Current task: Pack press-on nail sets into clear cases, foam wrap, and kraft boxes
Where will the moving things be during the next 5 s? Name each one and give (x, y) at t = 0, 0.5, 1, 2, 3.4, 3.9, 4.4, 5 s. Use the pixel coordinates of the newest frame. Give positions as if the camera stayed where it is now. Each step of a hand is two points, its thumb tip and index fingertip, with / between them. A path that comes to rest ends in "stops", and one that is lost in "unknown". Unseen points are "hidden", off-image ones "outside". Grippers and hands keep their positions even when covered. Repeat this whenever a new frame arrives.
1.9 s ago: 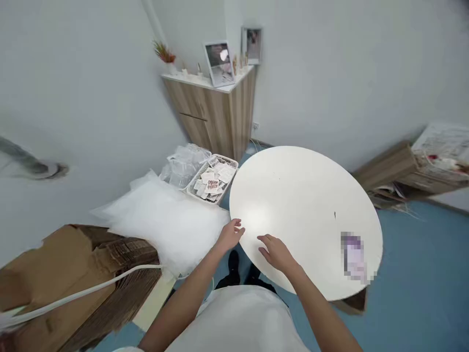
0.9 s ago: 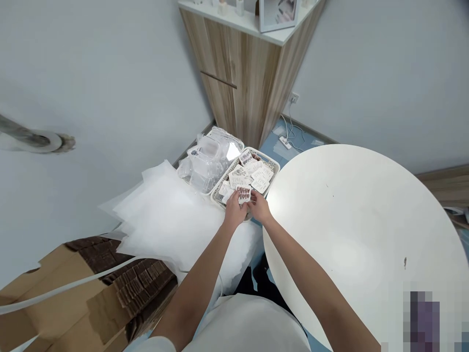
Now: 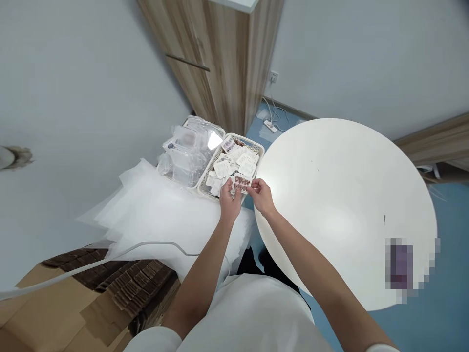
white card of reddish press-on nails: (243, 183) (293, 226) (332, 259) (323, 256) (273, 193) stops
left hand: (237, 189)/(229, 179) (284, 231)/(284, 214) (321, 266)/(319, 245) (312, 270)/(315, 257) (268, 212)/(266, 198) (268, 212)/(265, 198) (268, 212)/(265, 197) (260, 230)/(255, 216)
right hand: (248, 187)/(250, 184) (297, 235)/(300, 216) (336, 272)/(337, 249) (325, 276)/(325, 260) (272, 213)/(274, 199) (271, 210)/(272, 198) (272, 211)/(272, 199) (282, 231)/(280, 215)

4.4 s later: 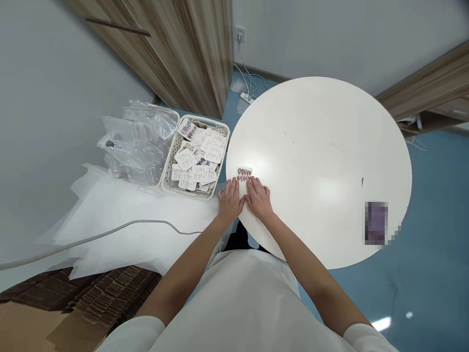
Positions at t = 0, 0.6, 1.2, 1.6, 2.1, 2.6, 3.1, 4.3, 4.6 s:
clear hinged plastic case: hidden hidden hidden hidden (187, 181) (204, 192) (307, 238) (383, 273) (395, 274)
left hand: (244, 197)/(239, 182) (235, 217)/(228, 204) (175, 194)/(171, 183) (173, 188)/(168, 175) (169, 184)/(164, 176) (190, 197)/(195, 188) (301, 238)/(296, 222) (377, 295)/(371, 241) (397, 300)/(380, 246)
right hand: (248, 195)/(248, 182) (258, 214)/(255, 198) (195, 194)/(193, 180) (188, 185)/(196, 171) (182, 180)/(189, 166) (214, 194)/(221, 185) (320, 278)/(328, 245) (385, 294)/(391, 270) (401, 297)/(405, 274)

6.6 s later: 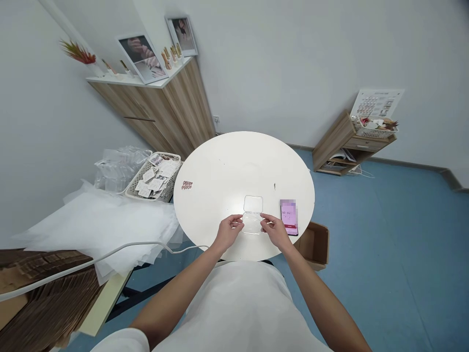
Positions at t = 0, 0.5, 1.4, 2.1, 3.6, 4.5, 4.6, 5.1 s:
white card of reddish press-on nails: (187, 185) (187, 185) (187, 185) (187, 185) (197, 193) (241, 225) stops
clear hinged plastic case: (252, 219) (248, 220) (242, 220) stops
left hand: (244, 225)/(243, 217) (240, 225)/(240, 220) (233, 229)/(232, 223) (196, 205)/(197, 199) (194, 200)/(194, 187) (234, 234)/(237, 219) stops
right hand: (263, 222)/(260, 215) (256, 222)/(255, 219) (250, 231)/(248, 221) (209, 211)/(207, 204) (203, 200)/(203, 186) (246, 234)/(247, 220) stops

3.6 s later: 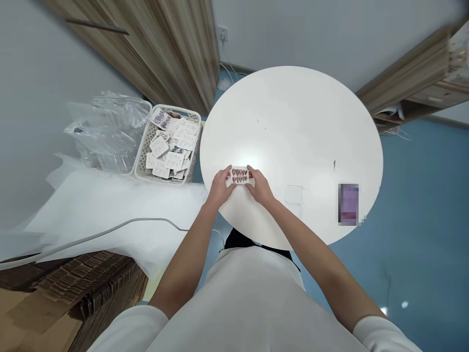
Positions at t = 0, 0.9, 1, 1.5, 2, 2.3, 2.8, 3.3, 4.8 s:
white card of reddish press-on nails: (240, 176) (293, 212) (292, 213) (293, 212) (294, 215) (307, 226) (324, 237) (327, 235) (312, 221)
clear hinged plastic case: (293, 205) (293, 205) (293, 205) (294, 207) (293, 210) (306, 221) (323, 231) (326, 233) (311, 219)
left hand: (235, 184)/(232, 166) (285, 221)/(286, 205) (284, 220)/(286, 205) (286, 223)/(282, 206) (286, 219)/(288, 216) (299, 230)/(292, 220) (318, 245)/(307, 226) (319, 245)/(308, 225) (306, 231)/(302, 232)
right hand: (247, 184)/(246, 166) (297, 221)/(298, 205) (297, 220)/(297, 204) (300, 223)/(301, 205) (302, 218)/(300, 208) (319, 233)/(315, 219) (336, 228)/(330, 210) (340, 228)/(332, 222) (325, 229)/(317, 216)

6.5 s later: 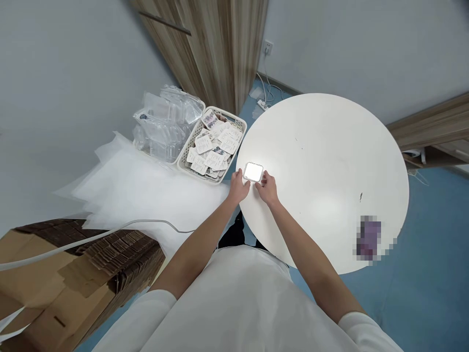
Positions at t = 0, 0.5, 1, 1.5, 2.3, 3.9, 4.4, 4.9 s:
white foam wrap sheet: (160, 193) (160, 193) (160, 193) (156, 196) (196, 215) (310, 222) (317, 227) (313, 227)
left hand: (249, 182)/(242, 169) (206, 208)/(196, 197) (187, 199)/(181, 189) (186, 198)/(180, 192) (174, 205)/(153, 206) (293, 205)/(285, 199) (301, 235)/(304, 220) (290, 222)/(287, 207)
right hand: (258, 184)/(262, 173) (214, 205)/(209, 197) (202, 202)/(206, 185) (194, 206)/(195, 205) (220, 232)/(216, 229) (315, 240)/(319, 224) (315, 233)/(315, 219) unknown

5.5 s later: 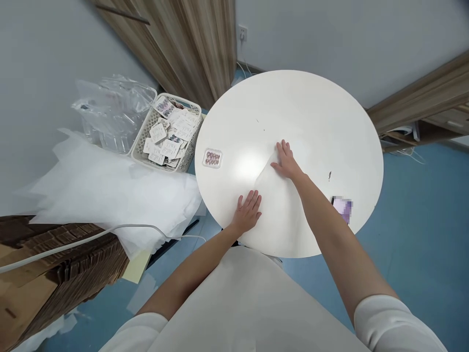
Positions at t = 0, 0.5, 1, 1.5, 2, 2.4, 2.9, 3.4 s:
white card of reddish press-on nails: (213, 157) (213, 157) (213, 157) (213, 158) (269, 207) stops
clear hinged plastic case: (213, 157) (213, 157) (213, 157) (213, 157) (269, 206) stops
white foam wrap sheet: (276, 201) (278, 198) (276, 191) (276, 191) (276, 191) (276, 191) (271, 192) (282, 199)
left hand: (259, 212)/(262, 197) (259, 206)/(260, 189) (251, 197)/(251, 181) (223, 164)/(205, 151) (274, 218)/(263, 198) (282, 217)/(265, 201) (261, 237)/(259, 207) (257, 225)/(263, 208)
right hand: (272, 163)/(279, 144) (291, 195)/(296, 180) (281, 223)/(284, 209) (280, 223)/(284, 209) (279, 225)/(285, 209) (281, 229)/(285, 208) (280, 246)/(280, 223) (291, 223)/(286, 224)

